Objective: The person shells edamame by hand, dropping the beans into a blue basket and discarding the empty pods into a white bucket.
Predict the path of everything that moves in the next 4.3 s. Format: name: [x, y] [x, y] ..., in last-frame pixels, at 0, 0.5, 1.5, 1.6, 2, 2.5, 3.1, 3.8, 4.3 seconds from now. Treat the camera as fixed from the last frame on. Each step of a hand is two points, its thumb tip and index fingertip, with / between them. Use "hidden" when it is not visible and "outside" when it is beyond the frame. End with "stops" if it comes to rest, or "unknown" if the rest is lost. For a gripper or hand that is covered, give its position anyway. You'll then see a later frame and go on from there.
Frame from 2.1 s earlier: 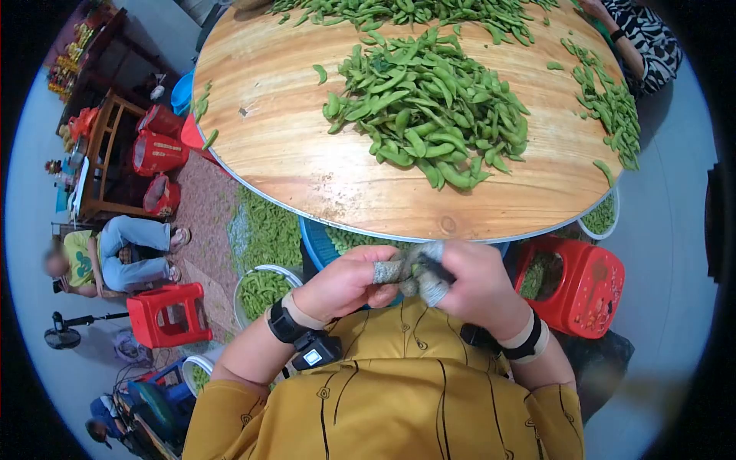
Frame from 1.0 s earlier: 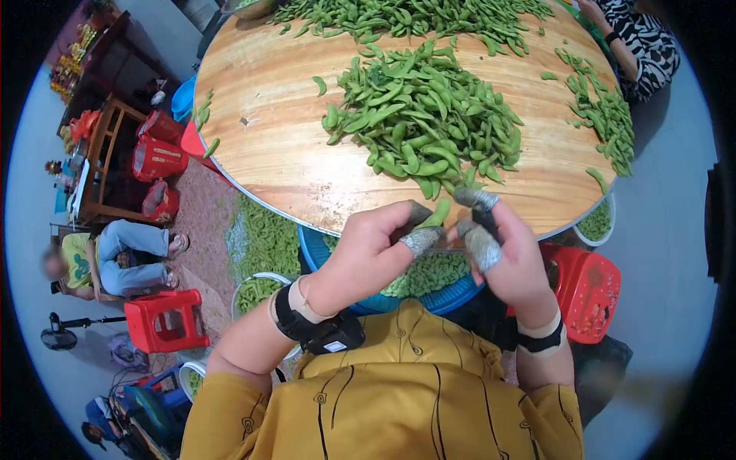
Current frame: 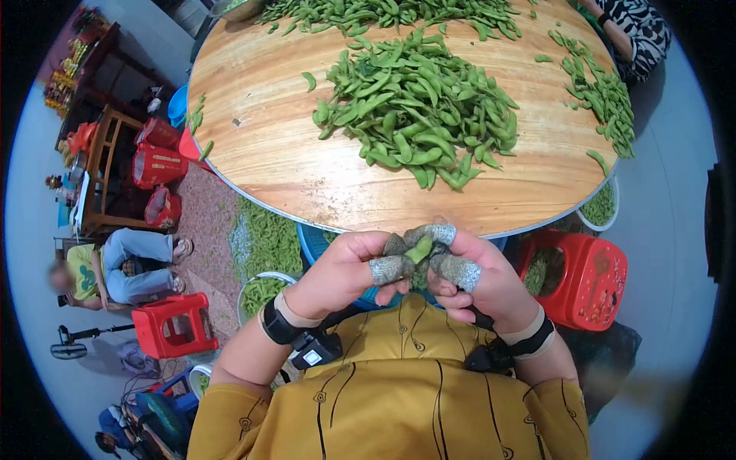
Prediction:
small black clipper: [438, 251] [433, 254] [436, 262] [437, 261] [444, 259] [448, 276] [440, 265] [451, 232] [462, 192]
green edamame pod: [419, 250] [408, 259] [406, 268] [405, 272] [408, 267] [414, 278] [409, 283] hidden hidden
left hand: [405, 270]/[411, 262] [397, 258]/[406, 270] [390, 282]/[396, 283] [383, 281]/[391, 277] [325, 245]/[340, 214] [391, 279]/[406, 273] [396, 292]/[388, 288] [318, 312]/[304, 304] [407, 209]/[410, 186]
right hand: [442, 271]/[412, 237] [439, 273]/[410, 246] [420, 268]/[422, 241] [415, 276]/[417, 251] [421, 275]/[424, 256] [428, 279]/[446, 269] [409, 285]/[418, 262] [437, 246]/[442, 227] [440, 202]/[448, 173]

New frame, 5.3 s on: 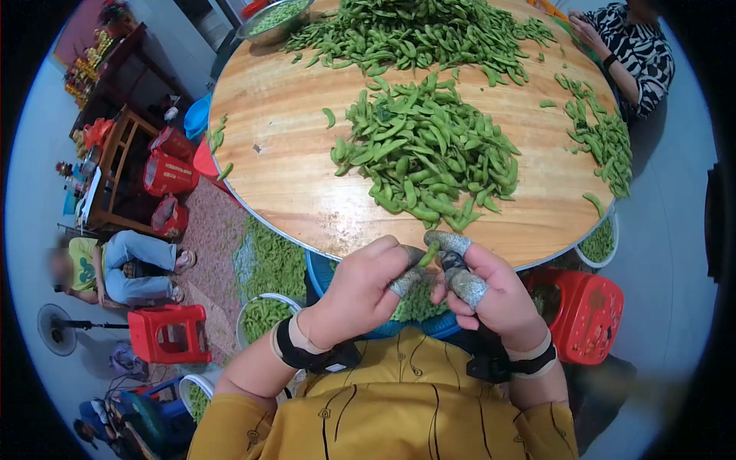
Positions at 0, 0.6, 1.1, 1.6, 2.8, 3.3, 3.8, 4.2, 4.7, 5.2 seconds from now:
small black clipper: [452, 262] [441, 275] [456, 287] [432, 299] [463, 221] [474, 257] [452, 264] [448, 278] [442, 279] [427, 301]
green edamame pod: [428, 255] [424, 270] [421, 279] [401, 297] hidden hidden hidden hidden hidden hidden
green edamame pod: hidden hidden hidden hidden hidden [429, 232] [427, 251] [428, 276] [422, 271] [414, 310]
left hand: [405, 274]/[417, 258] [401, 288]/[404, 279] [403, 295]/[411, 300] [376, 317]/[382, 309] [323, 331]/[310, 319] [429, 254]/[443, 248] [414, 275]/[426, 259] [412, 292]/[424, 287] [411, 286]/[417, 291] [382, 329]/[405, 316]
right hand: [455, 281]/[431, 247] [440, 289]/[420, 264] [434, 297]/[441, 268] [427, 313]/[435, 300] [458, 228]/[459, 207] [441, 267]/[441, 250] [451, 284]/[434, 247] [450, 296]/[424, 260] [444, 295]/[423, 270] [430, 315]/[432, 294]

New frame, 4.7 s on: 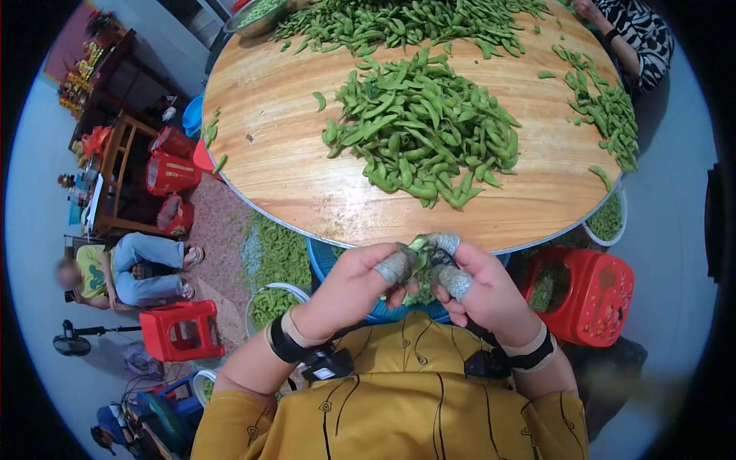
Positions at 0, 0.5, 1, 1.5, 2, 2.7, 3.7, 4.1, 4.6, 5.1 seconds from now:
small black clipper: [440, 260] [427, 283] [441, 293] [423, 281] [437, 281] [445, 280] [441, 288] [441, 294] [478, 201] [480, 238]
green edamame pod: [419, 252] [413, 293] [411, 323] [410, 292] [408, 293] [394, 290] [408, 299] [397, 311] hidden hidden
green edamame pod: hidden hidden [448, 196] [448, 196] [448, 196] [448, 196] [448, 196] [448, 196] [446, 192] [437, 243]
left hand: [407, 268]/[415, 273] [381, 314]/[404, 300] [388, 332]/[404, 335] [391, 301]/[406, 301] [382, 306]/[395, 305] [377, 301]/[379, 306] [383, 316]/[383, 309] [371, 321]/[367, 314] [333, 299]/[327, 288] [410, 271]/[428, 261]
right hand: [443, 277]/[420, 250] [430, 298]/[432, 276] [423, 317]/[430, 305] [419, 301]/[430, 280] [433, 295]/[439, 277] [438, 287]/[439, 273] [428, 302]/[432, 284] [426, 309]/[423, 293] [461, 209]/[466, 187] [458, 254]/[453, 228]

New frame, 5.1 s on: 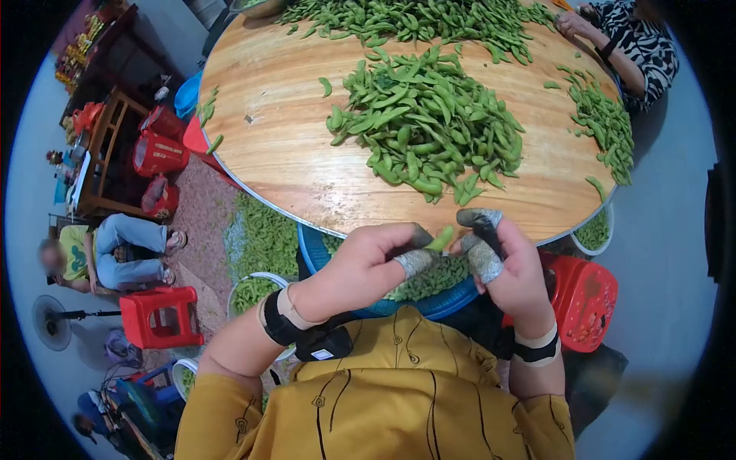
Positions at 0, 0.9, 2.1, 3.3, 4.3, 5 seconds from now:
small black clipper: [486, 236] [440, 261] [422, 283] [485, 210] [449, 270] [456, 291]
green edamame pod: [440, 239] [423, 255] [390, 274] hidden hidden hidden
green edamame pod: hidden hidden hidden [445, 224] [429, 263] [437, 285]
left hand: [415, 266]/[432, 256] [404, 278]/[411, 261] [372, 293]/[369, 294] [409, 241]/[427, 207] [410, 284]/[412, 272] [428, 304]/[425, 295]
right hand: [465, 250]/[460, 224] [439, 281]/[418, 250] [417, 291]/[426, 276] [458, 230]/[454, 214] [446, 292]/[424, 248] [461, 314]/[435, 284]

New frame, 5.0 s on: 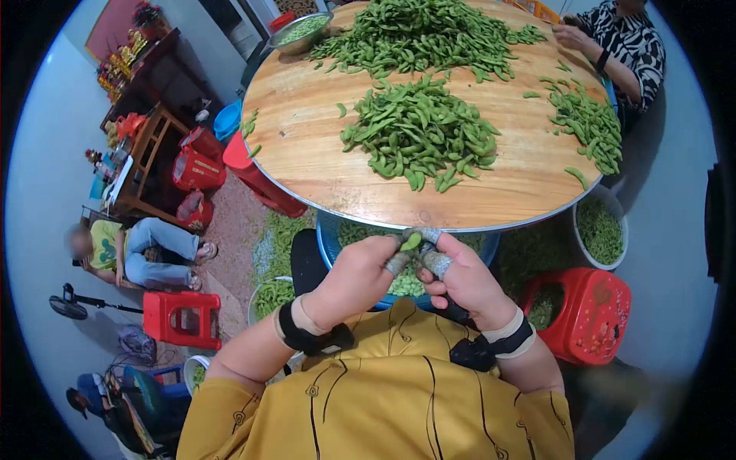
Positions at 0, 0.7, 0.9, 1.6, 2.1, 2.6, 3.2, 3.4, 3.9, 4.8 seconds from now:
small black clipper: [427, 248] [413, 230] [410, 240] [450, 169] [449, 208] [431, 216] [414, 220] [411, 223] [422, 233] [417, 253]
green edamame pod: [411, 242] [406, 241] [390, 254] hidden hidden hidden hidden hidden hidden hidden
green edamame pod: hidden hidden hidden [429, 171] [410, 186] [415, 208] [402, 219] [398, 219] [401, 235] [396, 238]
left hand: [403, 257]/[401, 250] [381, 254]/[394, 253] [363, 263]/[386, 254] [400, 230]/[407, 226] [408, 203]/[422, 199] [400, 229]/[409, 221] [392, 232]/[390, 221] [391, 233]/[390, 224] [382, 252]/[395, 244] [381, 252]/[374, 251]
right hand: [432, 270]/[409, 241] [410, 254]/[417, 229] [417, 254]/[417, 235] [437, 177]/[444, 161] [427, 215]/[433, 199] [424, 231]/[418, 199] [410, 230]/[397, 214] [409, 233]/[397, 216] [406, 246]/[412, 224] [410, 259]/[417, 247]

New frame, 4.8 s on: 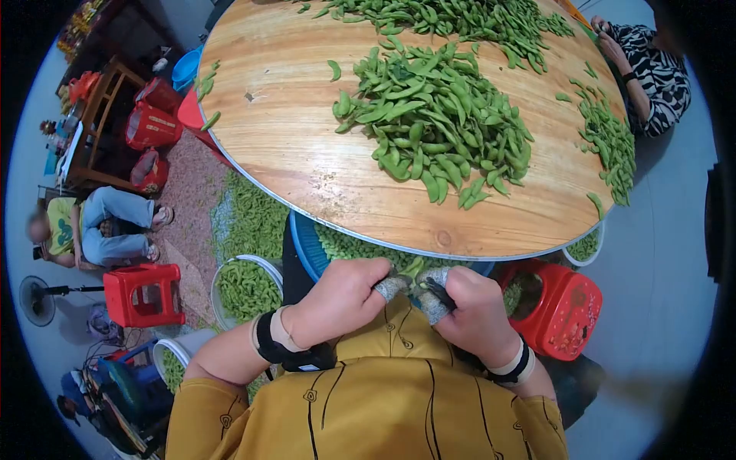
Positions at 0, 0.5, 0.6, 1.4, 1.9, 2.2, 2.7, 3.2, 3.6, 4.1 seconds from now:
small black clipper: [438, 294] [439, 291] [443, 285] [476, 198] [474, 203] [471, 227] [462, 247] [448, 246] [454, 257] [419, 312]
green edamame pod: [412, 270] [413, 306] [414, 308] hidden hidden hidden hidden hidden hidden hidden
green edamame pod: hidden hidden hidden hidden [441, 189] [442, 199] [442, 238] [432, 234] [426, 243] [392, 324]
left hand: [390, 285]/[381, 283] [396, 317]/[392, 312] [402, 323]/[397, 316] [404, 245]/[416, 234] [424, 217]/[439, 214] [429, 224]/[445, 218] [420, 251]/[422, 246] [394, 263]/[411, 242] [404, 257]/[412, 263] [371, 336]/[370, 340]
right hand: [429, 300]/[439, 287] [418, 309]/[421, 291] [418, 306]/[418, 295] [458, 202]/[474, 185] [450, 214]/[462, 193] [454, 245]/[454, 215] [455, 263]/[434, 225] [447, 272]/[425, 230] [443, 272]/[429, 240] [406, 334]/[418, 310]

